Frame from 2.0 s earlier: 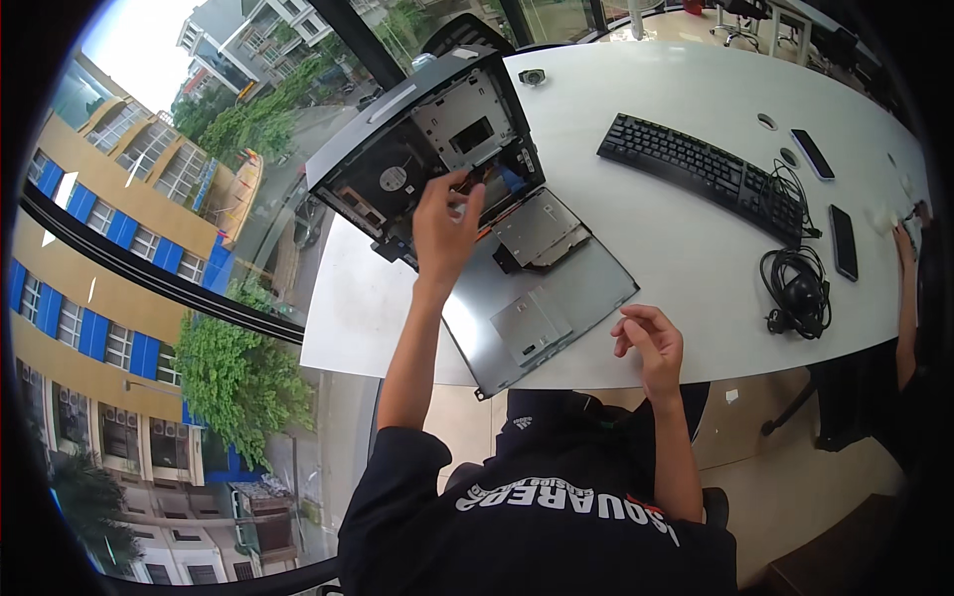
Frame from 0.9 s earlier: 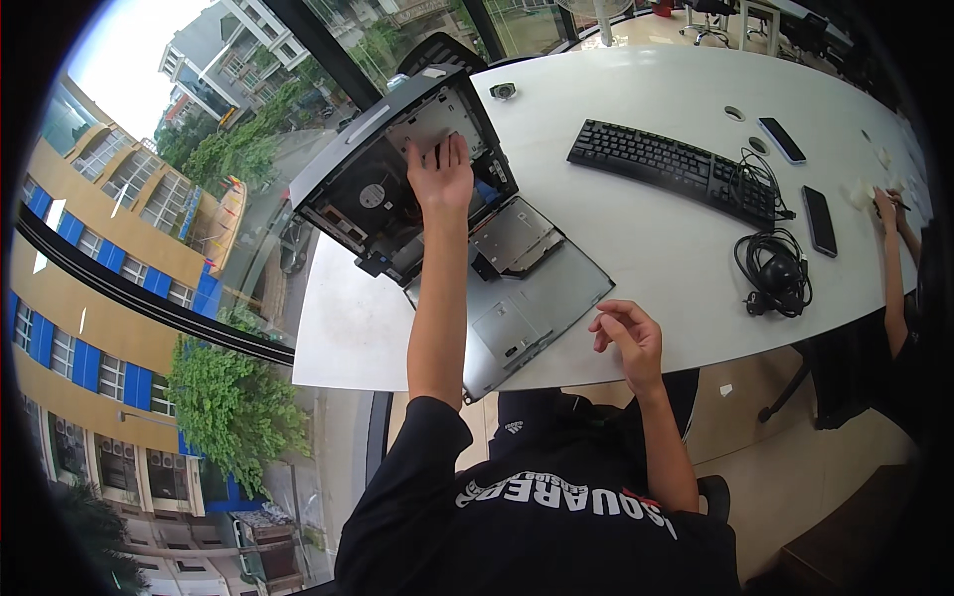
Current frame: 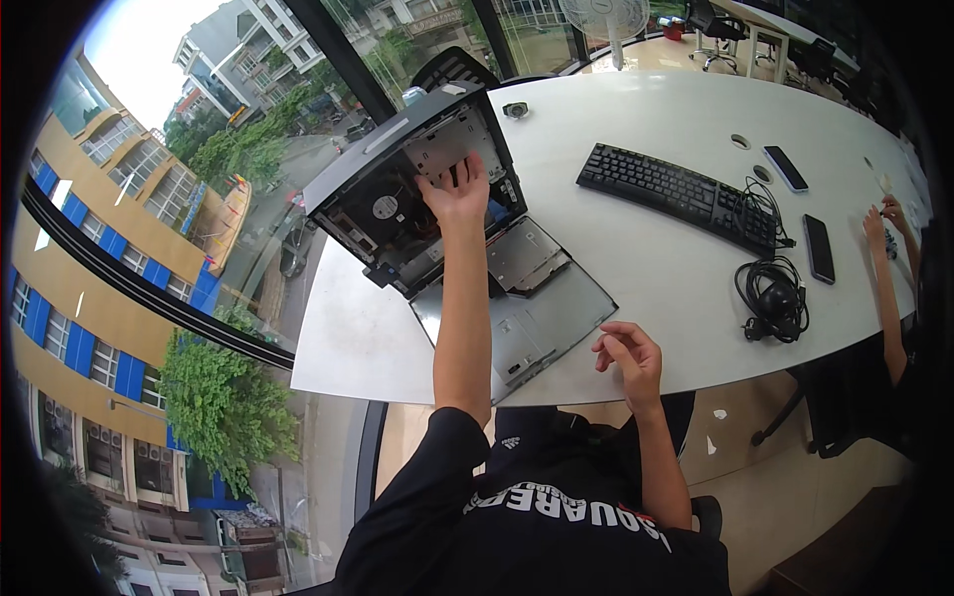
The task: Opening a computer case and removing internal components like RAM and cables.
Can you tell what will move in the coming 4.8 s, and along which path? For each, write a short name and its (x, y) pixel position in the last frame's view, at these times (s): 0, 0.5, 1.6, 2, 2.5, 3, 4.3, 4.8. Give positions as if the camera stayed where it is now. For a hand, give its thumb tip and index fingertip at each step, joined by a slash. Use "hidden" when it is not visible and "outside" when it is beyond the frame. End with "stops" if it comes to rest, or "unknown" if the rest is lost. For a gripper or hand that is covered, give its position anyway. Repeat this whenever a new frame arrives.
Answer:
metal drive cage with blue latch: (452, 153) (453, 150) (447, 155) (448, 157) (448, 161) (448, 164) (546, 278) (552, 285)
left hand: (410, 175)/(435, 156) (413, 176)/(434, 152) (403, 184)/(420, 163) (404, 186)/(426, 164) (420, 188)/(447, 169) (497, 203)/(477, 180) (568, 297)/(532, 281) (577, 300)/(539, 288)

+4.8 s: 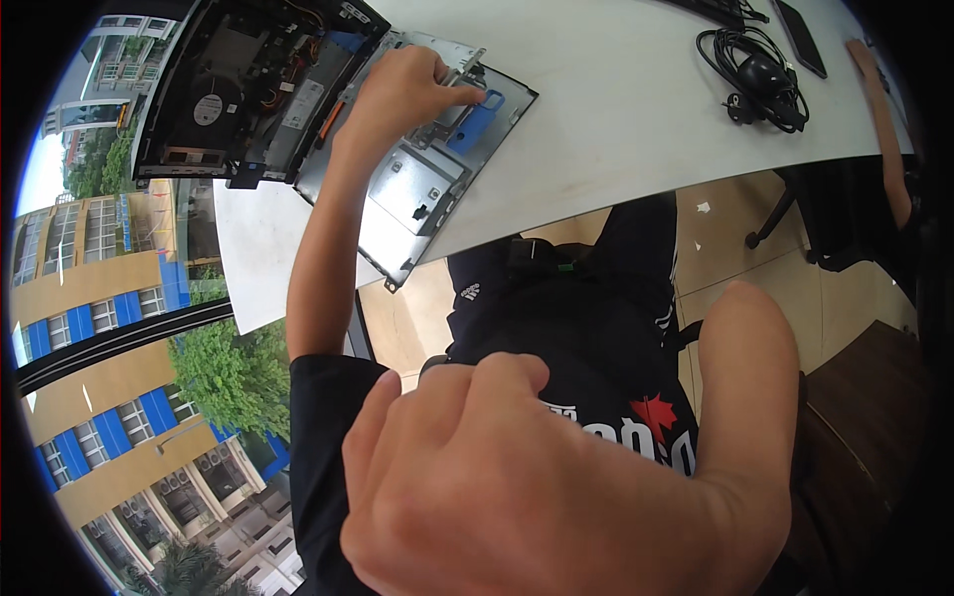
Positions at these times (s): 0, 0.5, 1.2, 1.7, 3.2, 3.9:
black computer case: (250, 83) (250, 83) (250, 83) (250, 83) (250, 83) (261, 64)
left hand: (478, 100)/(417, 102) (490, 99)/(433, 103) (484, 111)/(436, 107) (495, 110)/(452, 101) (330, 102)/(316, 89) (220, 12)/outside
right hand: (603, 435)/(489, 442) (626, 421)/(520, 443) (589, 110)/(587, 126) (601, 113)/(591, 125) (609, 117)/(603, 130) (606, 117)/(599, 132)

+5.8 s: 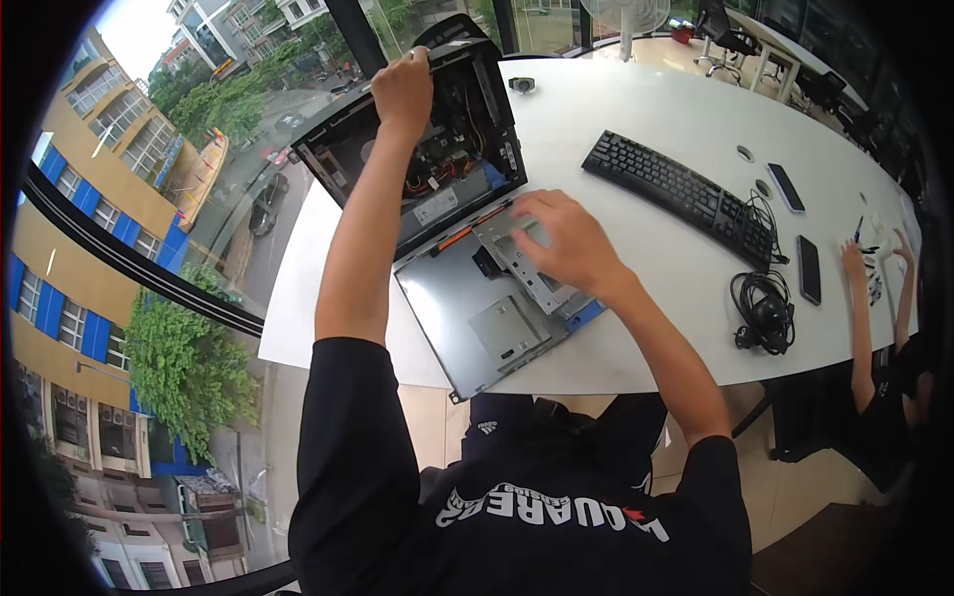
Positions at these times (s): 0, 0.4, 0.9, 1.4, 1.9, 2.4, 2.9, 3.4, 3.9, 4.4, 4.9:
RAM stick: hidden hidden hidden hidden hidden hidden hidden hidden (526, 224) (535, 253) (535, 250)
right hand: (519, 236)/(517, 213) (472, 213)/(458, 166) (475, 218)/(454, 163) (475, 215)/(457, 165) (474, 216)/(459, 165) (477, 216)/(461, 164) (459, 205)/(460, 157) (476, 192)/(475, 144) (554, 276)/(556, 220) (560, 295)/(569, 248) (527, 293)/(534, 253)

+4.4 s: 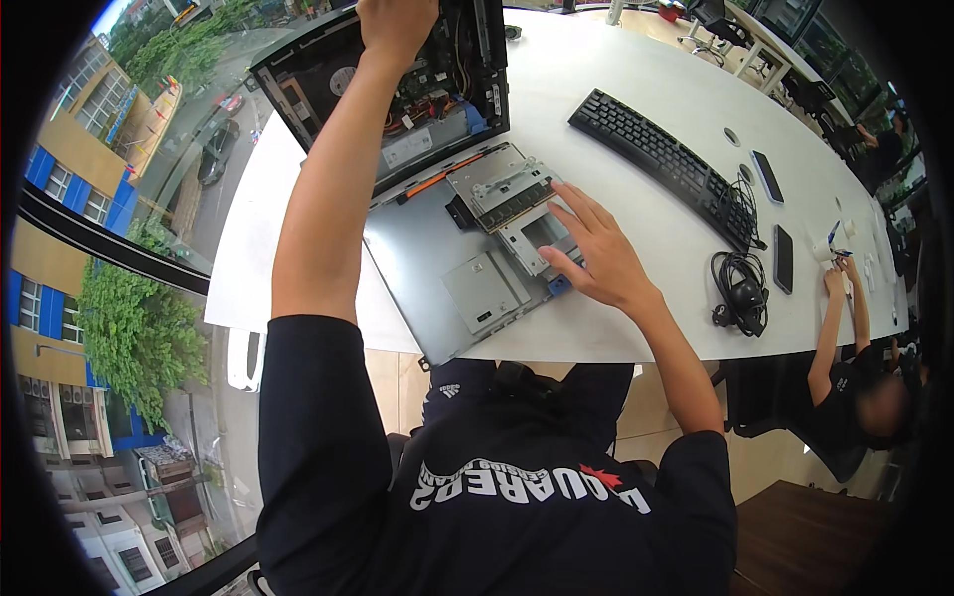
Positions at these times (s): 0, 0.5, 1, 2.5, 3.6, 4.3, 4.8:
right hand: (544, 254)/(556, 204) (508, 249)/(516, 206) (505, 231)/(517, 192) (629, 289)/(642, 267) stops

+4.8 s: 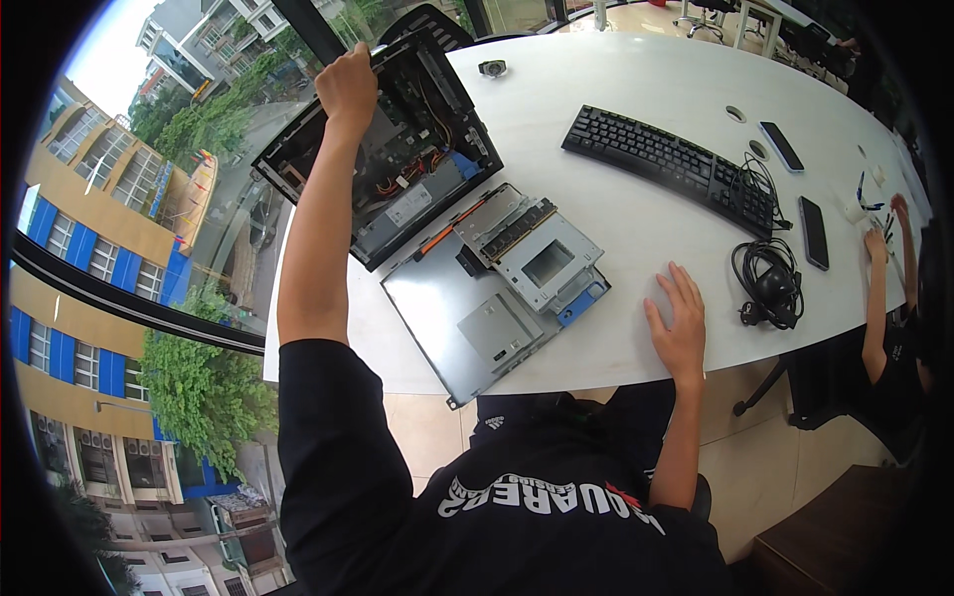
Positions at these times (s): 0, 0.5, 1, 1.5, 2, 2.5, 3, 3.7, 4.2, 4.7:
RAM stick: (519, 229) (519, 229) (519, 229) (519, 229) (519, 229) (511, 233) (538, 209) (566, 223) (551, 244) (539, 245)
left hand: (362, 63)/(360, 62) (365, 69)/(362, 61) (361, 69)/(362, 62) (364, 73)/(364, 64) (376, 71)/(367, 61) (377, 69)/(369, 63) (383, 68)/(370, 60) (392, 65)/(374, 63) (396, 68)/(378, 59) (409, 77)/(388, 64)
right hand: (651, 303)/(661, 279) (650, 303)/(660, 279) (650, 303)/(659, 279) (651, 304)/(660, 280) (547, 271)/(575, 217) (494, 265)/(545, 194) (552, 230)/(543, 200) (617, 209)/(554, 213) (552, 247)/(580, 218) (661, 273)/(661, 256)

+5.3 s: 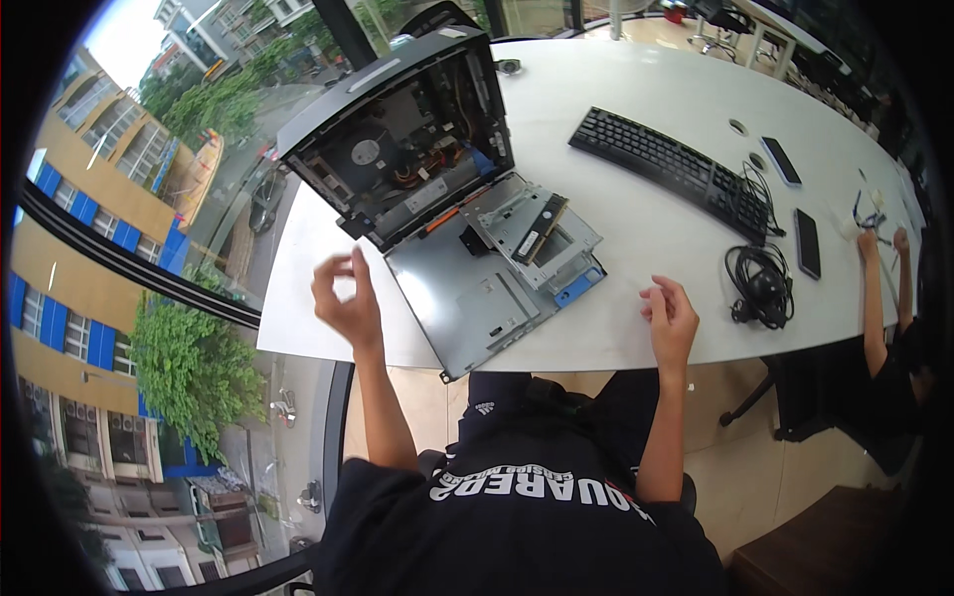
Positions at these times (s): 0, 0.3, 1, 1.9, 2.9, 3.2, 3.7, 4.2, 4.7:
left hand: (358, 258)/(351, 260) (375, 331)/(376, 321) unknown
right hand: (652, 292)/(649, 282) (651, 330)/(647, 319) (656, 338)/(651, 328) (639, 352)/(637, 333) stops

